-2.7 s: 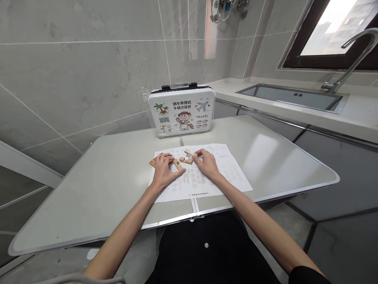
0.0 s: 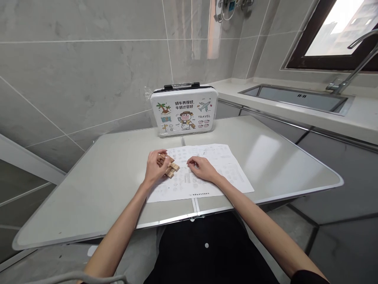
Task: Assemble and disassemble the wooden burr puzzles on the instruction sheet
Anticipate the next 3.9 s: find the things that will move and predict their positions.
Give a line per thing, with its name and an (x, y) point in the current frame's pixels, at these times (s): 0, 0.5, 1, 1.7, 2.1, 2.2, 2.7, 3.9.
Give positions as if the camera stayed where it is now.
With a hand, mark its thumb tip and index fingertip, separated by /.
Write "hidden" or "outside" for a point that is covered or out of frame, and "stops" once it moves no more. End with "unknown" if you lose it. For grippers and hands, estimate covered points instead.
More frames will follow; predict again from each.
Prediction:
left hand: (166, 159)/(167, 153) (145, 154)/(143, 160) (147, 158)/(143, 164) (149, 158)/(145, 164) (150, 159)/(145, 165) (150, 159)/(145, 165) (151, 160)/(147, 165) (161, 161)/(161, 157)

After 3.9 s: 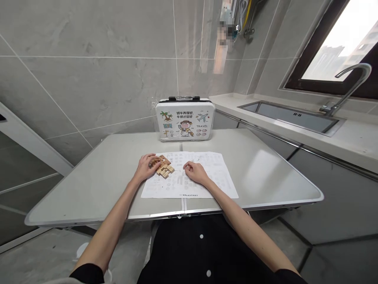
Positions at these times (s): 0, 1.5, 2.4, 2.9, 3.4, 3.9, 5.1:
dark slotted wooden puzzle piece: (154, 163) (159, 161) (160, 159) (161, 157) (163, 154) (201, 163) (199, 160)
right hand: (188, 170)/(184, 170) (189, 169)/(185, 169) (189, 168)/(186, 169) (189, 168)/(185, 169) (188, 167)/(186, 167) (202, 152)/(195, 154) (202, 158)/(200, 154)

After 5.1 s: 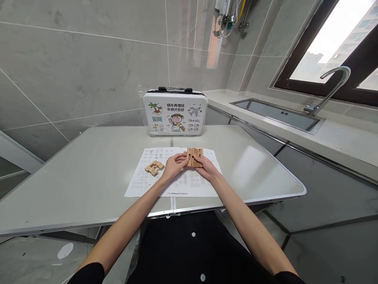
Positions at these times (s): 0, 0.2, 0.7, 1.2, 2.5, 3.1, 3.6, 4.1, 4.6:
dark slotted wooden puzzle piece: (190, 157) (185, 153) (179, 153) (182, 156) (178, 151) (181, 151) (184, 155) (190, 154) (191, 153)
dark slotted wooden puzzle piece: (195, 157) (199, 154) (193, 159) (188, 164) (187, 154) (187, 157) (188, 158) (188, 153) (188, 153)
dark slotted wooden puzzle piece: (200, 157) (204, 155) (199, 164) (197, 172) (198, 156) stops
left hand: (190, 160)/(187, 157) (186, 155)/(185, 153) (186, 153)/(185, 159) (191, 160)/(190, 163) (179, 149)/(180, 157) (182, 151)/(183, 147) (186, 162)/(189, 149) (188, 161)/(189, 150) (186, 159)/(188, 155)
right hand: (193, 155)/(191, 151) (196, 152)/(195, 149) (194, 150)/(189, 163) (188, 162)/(186, 172) (190, 156)/(196, 161) (189, 159)/(195, 163) (190, 158)/(195, 163) (191, 155)/(196, 160) (191, 156)/(193, 160)

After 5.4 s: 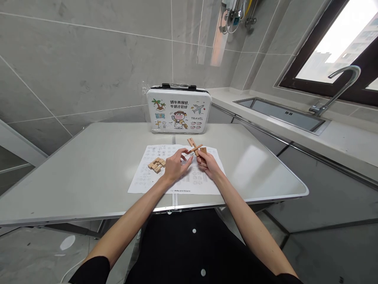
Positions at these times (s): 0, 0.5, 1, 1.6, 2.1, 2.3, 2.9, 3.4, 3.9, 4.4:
dark slotted wooden puzzle piece: (196, 148) (194, 154) (189, 152) (191, 155) (190, 157) (190, 158) (189, 157) (188, 158) (190, 157) (196, 150)
dark slotted wooden puzzle piece: (194, 147) (191, 152) (185, 151) (186, 154) (189, 156) (189, 156) (188, 154) (189, 154) hidden hidden
dark slotted wooden puzzle piece: (203, 151) (200, 156) (204, 156) (199, 152) (195, 157) (194, 157) (191, 157) (188, 159) hidden hidden
left hand: (191, 157)/(189, 152) (192, 154)/(195, 152) (184, 147)/(186, 152) (187, 148)/(185, 156) (190, 152)/(189, 158) (190, 152)/(189, 158) (188, 151)/(188, 157) (184, 150)/(190, 149) (197, 161)/(192, 149) (197, 160)/(188, 145)
right hand: (198, 151)/(200, 157) (196, 155)/(197, 161) (203, 146)/(200, 153) (202, 148)/(198, 152) (197, 153)/(195, 154) (197, 152)/(195, 154) (194, 154)/(193, 157) (191, 157)/(191, 159) (194, 156)/(194, 157) (200, 149)/(202, 153)

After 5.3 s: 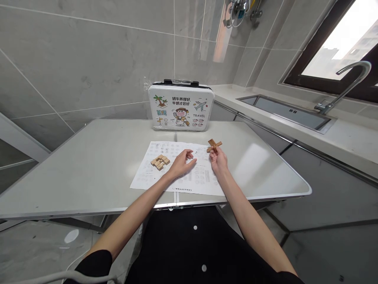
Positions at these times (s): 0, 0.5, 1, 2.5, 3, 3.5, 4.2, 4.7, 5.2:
light notched wooden puzzle piece: (157, 165) (157, 165) (157, 165) (197, 170) (196, 164) (192, 155) (191, 157) (192, 159) (191, 154)
light notched wooden puzzle piece: (160, 163) (160, 163) (160, 163) (200, 171) stops
light notched wooden puzzle piece: (164, 159) (164, 159) (164, 159) (204, 172) (207, 168) (200, 150) (195, 157) (197, 160) (193, 158)
left hand: (197, 160)/(194, 153) (196, 162)/(196, 155) (194, 164)/(195, 158) (201, 182)/(198, 162) (196, 175)/(196, 159) (195, 164)/(192, 151) (198, 167)/(195, 152) (200, 171)/(197, 154) (197, 164)/(192, 151)
right hand: (216, 144)/(217, 149) (215, 154)/(221, 154) (211, 166)/(214, 161) (204, 168)/(204, 164) (203, 176)/(203, 161) (201, 158)/(198, 152) (199, 159)/(198, 159) (201, 157)/(201, 161) (199, 159)/(202, 162)

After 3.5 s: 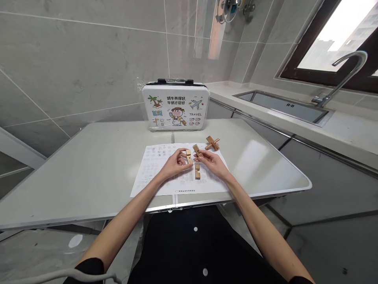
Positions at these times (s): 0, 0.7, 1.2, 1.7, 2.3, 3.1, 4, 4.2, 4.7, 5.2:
light notched wooden puzzle piece: (197, 171) (197, 171) (197, 171) (197, 171) (199, 166) (196, 161) stops
light notched wooden puzzle piece: (197, 151) (192, 158) (194, 160) (190, 158) (187, 156) (190, 159) (193, 162) (194, 162) (192, 166) (191, 164)
left hand: (193, 165)/(189, 151) (196, 167)/(192, 153) (198, 171)/(195, 155) (195, 164)/(189, 152) (193, 161)/(185, 150) (196, 165)/(190, 153) (194, 161)/(192, 154) (192, 158)/(191, 155) (190, 156)/(188, 160) (193, 159)/(191, 156)
right hand: (198, 158)/(196, 152) (197, 159)/(196, 159) (198, 157)/(199, 161) (197, 159)/(200, 162) (198, 169)/(198, 164) (198, 163)/(198, 160) stops

